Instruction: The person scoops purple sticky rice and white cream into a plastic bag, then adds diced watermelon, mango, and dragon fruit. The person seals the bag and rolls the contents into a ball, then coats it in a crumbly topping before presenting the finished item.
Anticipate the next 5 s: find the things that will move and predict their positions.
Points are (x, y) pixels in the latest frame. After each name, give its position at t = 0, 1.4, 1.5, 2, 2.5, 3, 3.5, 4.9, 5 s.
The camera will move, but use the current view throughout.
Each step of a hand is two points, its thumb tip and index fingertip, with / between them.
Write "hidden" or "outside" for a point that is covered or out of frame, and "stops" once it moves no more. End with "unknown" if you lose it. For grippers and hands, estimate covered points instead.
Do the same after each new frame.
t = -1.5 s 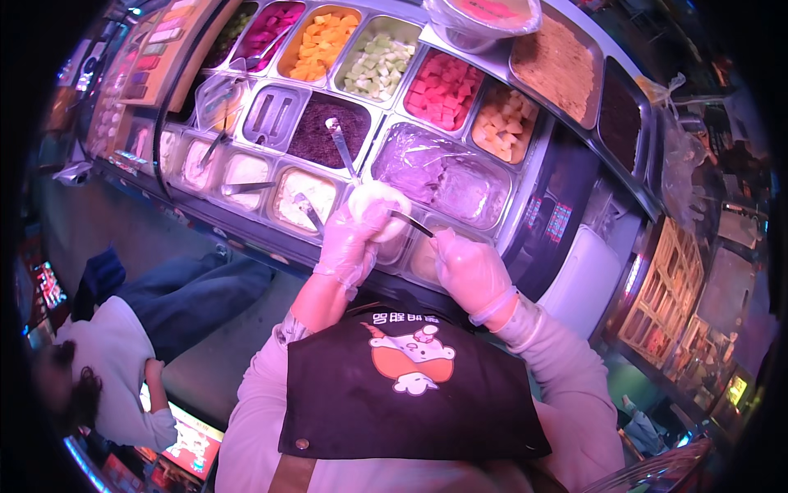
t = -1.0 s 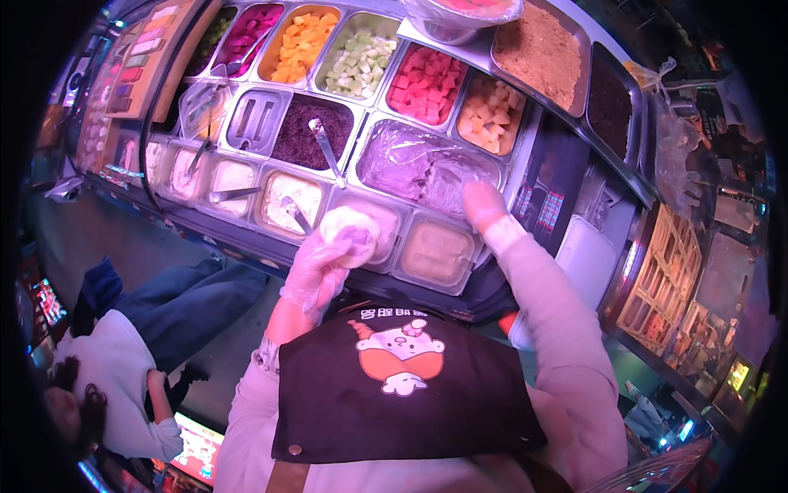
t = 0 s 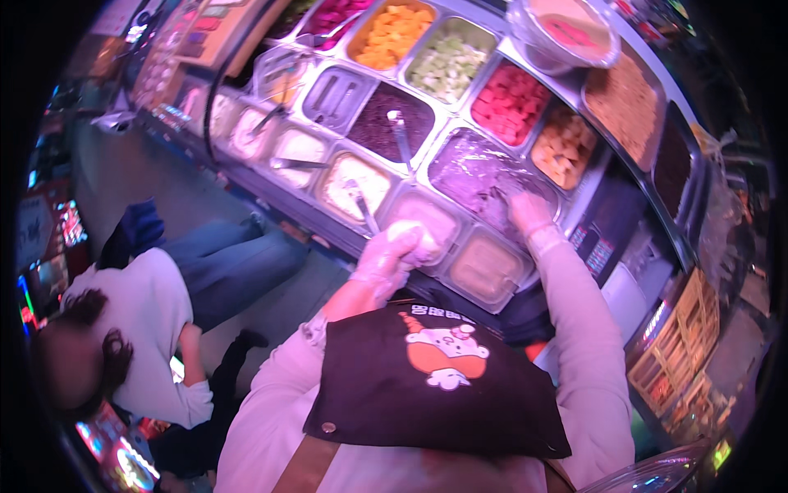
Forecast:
white round wrapper with filling: (411, 242) (415, 215) (418, 217) (419, 222) (414, 217) (400, 249) (421, 233) (346, 246) (350, 247)
metal spatula: (501, 195) (487, 248) (473, 249) (454, 249) (451, 261) (498, 196) (519, 207) (515, 221) (515, 221)
left hand: (417, 235)/(424, 234) (414, 207)/(418, 192) (423, 218)/(427, 198) (421, 214)/(431, 206) (420, 219)/(419, 197) (393, 255)/(407, 224) (380, 197)/(427, 207) (359, 239)/(353, 228) (361, 241)/(358, 234)
right hand: (514, 206)/(513, 208) (504, 275)/(490, 275) (488, 271)/(475, 275) (474, 269)/(461, 273) (473, 285)/(470, 273) (506, 212)/(505, 216) (532, 228)/(529, 222) (466, 172)/(473, 177) (409, 153)/(420, 158)

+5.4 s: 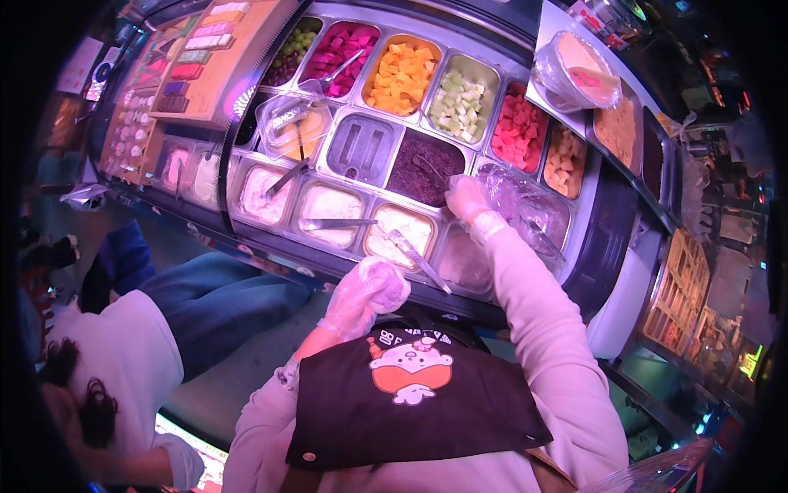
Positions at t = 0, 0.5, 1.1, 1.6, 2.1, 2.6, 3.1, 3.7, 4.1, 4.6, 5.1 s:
white round wrapper with filling: (384, 285) (370, 269) (383, 216) (407, 204) (407, 218) (388, 220) (368, 219) (343, 232) (348, 231) (373, 211) (419, 192)
metal spatula: (433, 171) (434, 156) (452, 199) (444, 238) (447, 268) (430, 278) (420, 272) (460, 192) (439, 190) (445, 204) (467, 208)
left hand: (383, 276)/(392, 273) (367, 261)/(377, 254) (342, 192)/(384, 193) (419, 191)/(418, 183) (396, 194)/(417, 193) (412, 220)/(394, 196) (397, 227)/(366, 195) (346, 219)/(334, 210) (352, 231)/(346, 208) (378, 206)/(377, 195) (425, 186)/(416, 167)
right hand: (452, 191)/(452, 189) (450, 172)/(452, 175) (465, 217)/(456, 223) (459, 262)/(448, 269) (459, 292)/(443, 298) (442, 301)/(420, 295) (432, 303)/(420, 307) (476, 213)/(471, 208) (455, 205)/(456, 205) (464, 214)/(463, 222) (484, 242)/(483, 217)

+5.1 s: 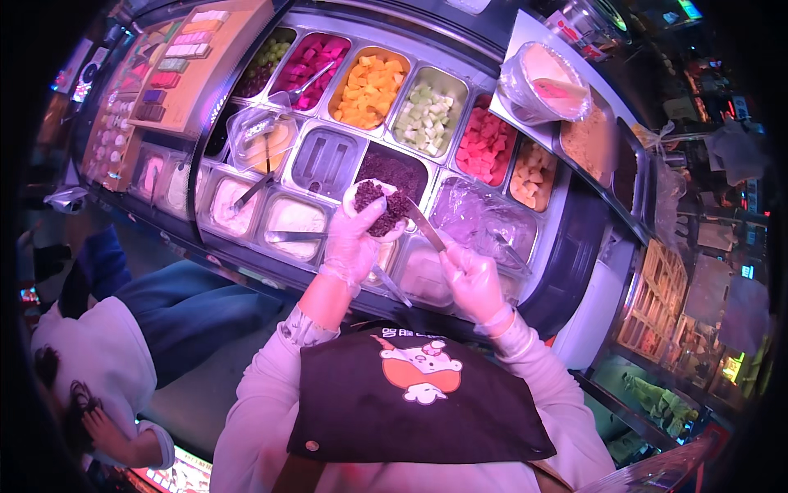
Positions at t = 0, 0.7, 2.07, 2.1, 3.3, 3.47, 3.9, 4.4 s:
white round wrapper with filling: (378, 208) (364, 212) (343, 231) (343, 231) (317, 220) (324, 224) (333, 216) (351, 196)
metal spatula: (424, 226) (412, 232) (382, 227) (380, 227) (403, 200) (399, 210) (412, 204) (398, 234)
left hand: (383, 202)/(376, 183) (380, 197)/(365, 190) (315, 208)/(336, 207) (314, 207)/(335, 206) (300, 209)/(313, 203) (303, 215)/(315, 205) (302, 205)/(326, 195) (376, 203)/(346, 178)
right hand: (442, 258)/(442, 233) (430, 276)/(426, 267) (410, 264)/(401, 236) (407, 266)/(399, 237) (421, 223)/(420, 208) (414, 224)/(417, 221) (434, 216)/(436, 228) (411, 262)/(405, 271)

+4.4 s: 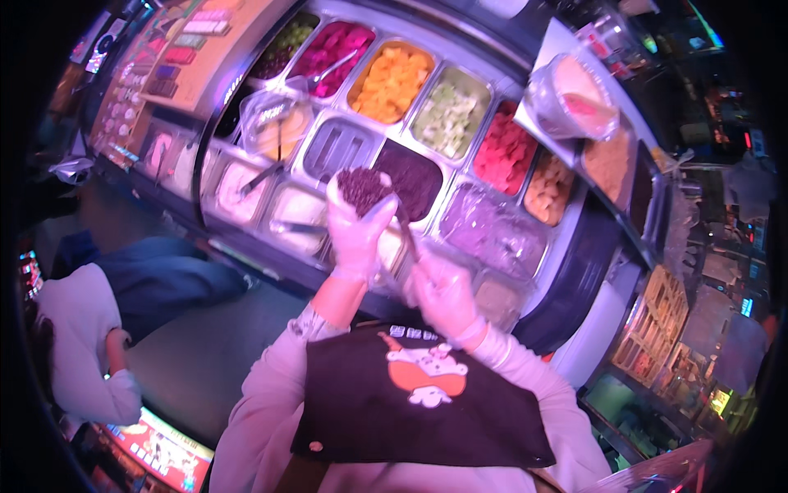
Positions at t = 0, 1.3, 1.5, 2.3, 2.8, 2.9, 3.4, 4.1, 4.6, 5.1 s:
white round wrapper with filling: (362, 192) (307, 261) (293, 272) (281, 313) (277, 296) (265, 287) (242, 259) (233, 271) (252, 296) (255, 304)
metal spatula: (408, 235) (417, 209) stops
left hand: (388, 202)/(358, 174) (282, 245)/(305, 231) (268, 256)/(301, 233) (227, 311)/(287, 286) (232, 267)/(279, 262) (225, 252)/(280, 252) (205, 229)/(246, 230) (196, 244)/(242, 251) (212, 280)/(257, 269) (215, 295)/(251, 279)
right hand: (418, 266)/(412, 274) (308, 269)/(319, 214) (298, 294)/(288, 239) (306, 380)/(272, 346) (284, 283)/(274, 280) (274, 276)/(262, 270) (251, 242)/(251, 233) (255, 254)/(256, 250) (268, 279)/(268, 281) (324, 230)/(334, 226)

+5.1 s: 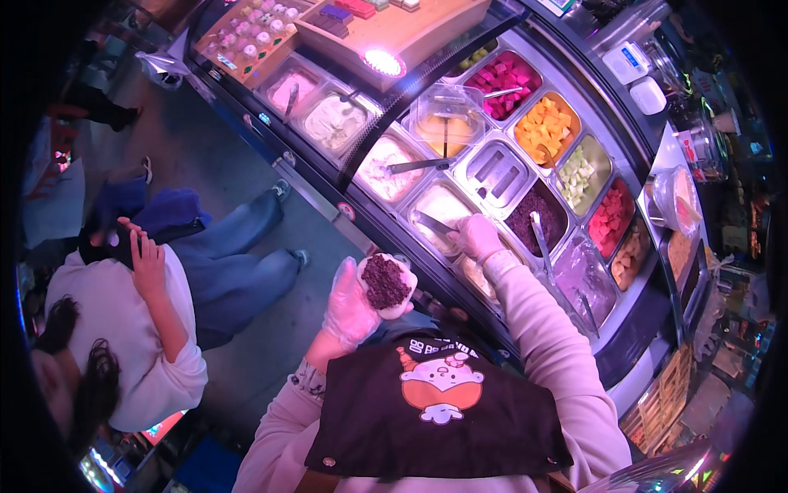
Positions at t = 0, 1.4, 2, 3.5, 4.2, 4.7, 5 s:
white round wrapper with filling: (387, 283) (401, 253) (421, 226) (396, 273) (418, 273) (457, 283) (463, 288)
metal spatula: (435, 226) (454, 227) (431, 245) (451, 209) (468, 236) (478, 275) (502, 278)
left hand: (344, 259)/(388, 257) (360, 231)/(401, 229) (356, 198)/(424, 191) (356, 249)/(393, 248) (381, 249)/(418, 247) (421, 248)/(460, 249) (436, 256)/(474, 264)
right hand: (450, 235)/(457, 234) (470, 250)/(465, 239) (457, 300)/(455, 256) (459, 225)/(459, 233) (484, 264)/(478, 263) (519, 303)/(504, 283) (539, 306)/(530, 282)

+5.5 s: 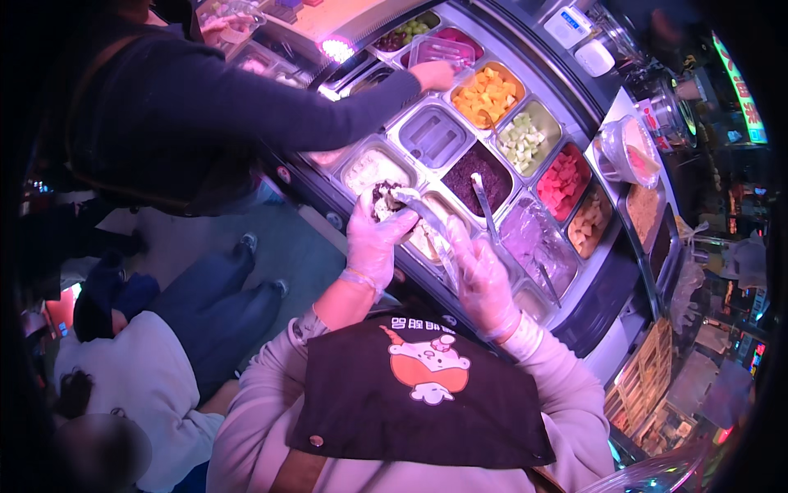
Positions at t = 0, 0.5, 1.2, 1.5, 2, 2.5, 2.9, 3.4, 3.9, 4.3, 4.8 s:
white round wrapper with filling: (392, 205) (384, 205) (395, 225) (395, 233) (389, 222) (373, 234) (366, 240) (357, 237) (363, 209) (368, 209) (356, 215)
metal spatula: (425, 214) (436, 217) (436, 226) (442, 225) (429, 243) (427, 195) (398, 182) (391, 194) (406, 231) (398, 229) (383, 234)
left hand: (410, 211)/(397, 188) (391, 201)/(384, 182) (406, 225)/(396, 202) (391, 227)/(398, 202) (405, 216)/(397, 205) (372, 220)/(369, 210) (355, 234)/(365, 216) (354, 217)/(352, 212) (336, 199)/(361, 187) (373, 214)/(368, 188) (354, 201)/(353, 188)
right hand: (462, 262)/(451, 227) (467, 266)/(461, 245) (465, 254)/(460, 243) (469, 253)/(464, 242) (450, 270)/(446, 264) (452, 211)/(449, 215) (412, 195)/(413, 189) (410, 210)/(410, 213) (424, 252)/(416, 246) (413, 254)/(406, 243) (399, 259)/(395, 250)

